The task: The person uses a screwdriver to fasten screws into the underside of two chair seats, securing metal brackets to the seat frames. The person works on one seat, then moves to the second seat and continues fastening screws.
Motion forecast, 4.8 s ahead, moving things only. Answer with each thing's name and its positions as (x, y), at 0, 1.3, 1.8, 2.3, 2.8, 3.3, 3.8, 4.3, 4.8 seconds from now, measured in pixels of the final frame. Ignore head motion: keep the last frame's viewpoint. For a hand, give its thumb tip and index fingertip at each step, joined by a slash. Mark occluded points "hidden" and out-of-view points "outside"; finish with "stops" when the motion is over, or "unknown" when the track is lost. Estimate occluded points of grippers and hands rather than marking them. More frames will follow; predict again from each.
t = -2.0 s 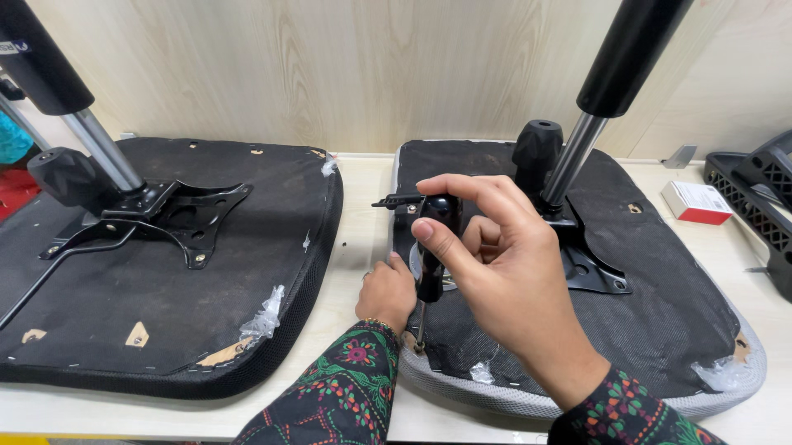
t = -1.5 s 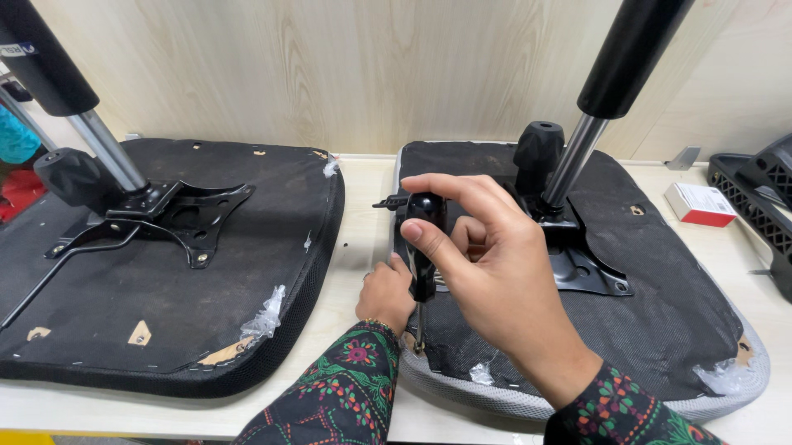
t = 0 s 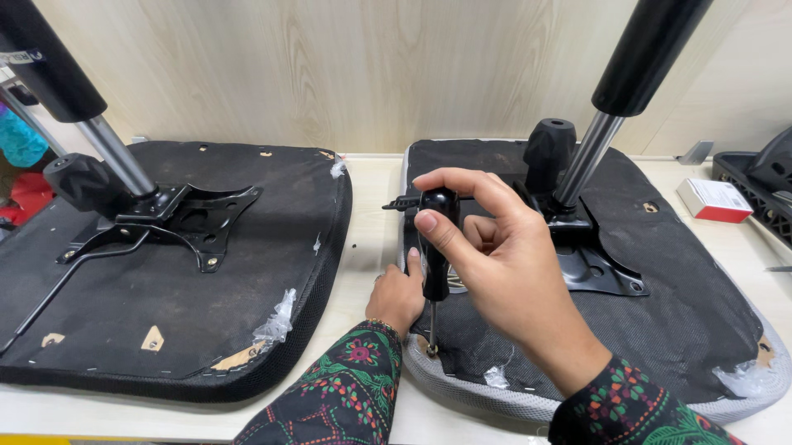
black-handled screwdriver: (437, 262) (453, 268) (476, 267) (470, 271) (466, 268) (459, 256) (450, 259) stops
left hand: (414, 252)/(399, 278) (428, 263)/(436, 237) (435, 267)/(431, 243) (418, 270)/(411, 248) (435, 260)/(435, 224) (465, 282)/(456, 277) (485, 299)/(449, 225) (478, 298)/(445, 229) (478, 297)/(448, 234)
right hand: (423, 220)/(421, 185) (441, 234)/(435, 197) (471, 238)/(463, 192) (457, 232)/(452, 200) (449, 224)/(444, 205) (438, 208)/(439, 189) (433, 211)/(437, 187) (436, 226)/(446, 192) (438, 219)/(445, 191)

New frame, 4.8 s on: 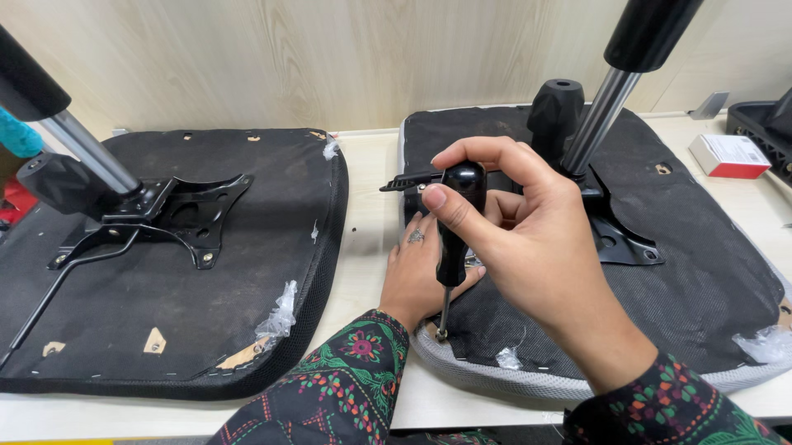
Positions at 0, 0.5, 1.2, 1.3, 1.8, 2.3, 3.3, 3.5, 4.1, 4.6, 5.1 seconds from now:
left hand: (482, 273)/(447, 209) (481, 273)/(444, 208) (481, 262)/(444, 213) stops
right hand: (433, 197)/(439, 164) (442, 201)/(451, 167) (451, 195)/(450, 153) (449, 192)/(448, 153) (450, 187)/(446, 151) (442, 192)/(441, 163) (432, 201)/(435, 166) (439, 197)/(433, 157) (444, 192)/(444, 153) (443, 191)/(440, 147) (442, 195)/(442, 155)

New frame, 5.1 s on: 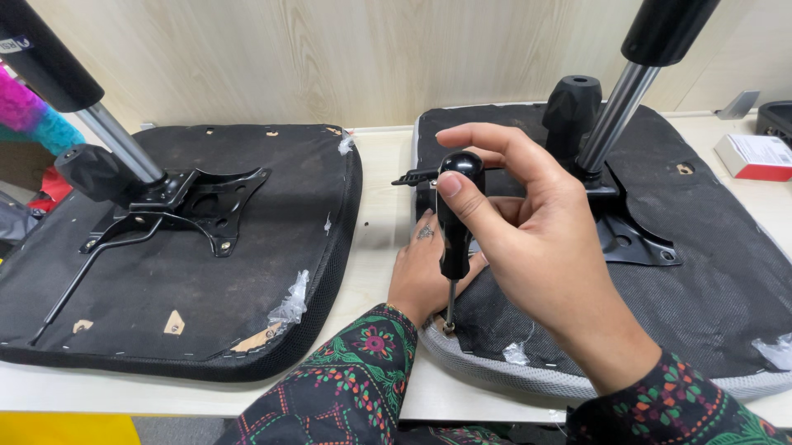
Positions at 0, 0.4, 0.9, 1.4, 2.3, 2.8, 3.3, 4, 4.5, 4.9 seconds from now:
right hand: (444, 185)/(446, 146) (435, 195)/(443, 164) (447, 187)/(454, 153) (448, 184)/(455, 156) (458, 180)/(458, 149) (467, 164)/(458, 137) (449, 179)/(448, 146) (463, 176)/(461, 137) (457, 191)/(464, 147) (455, 185)/(462, 145)

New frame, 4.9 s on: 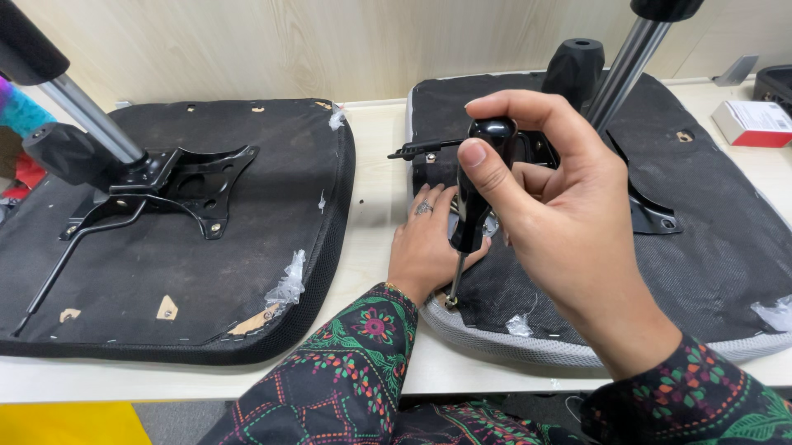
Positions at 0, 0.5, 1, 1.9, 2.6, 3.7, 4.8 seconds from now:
right hand: (470, 148)/(476, 105) (467, 150)/(477, 104) (469, 148)/(471, 107) (476, 153)/(477, 108) (490, 135)/(474, 112) (476, 146)/(481, 101) (469, 151)/(475, 102)

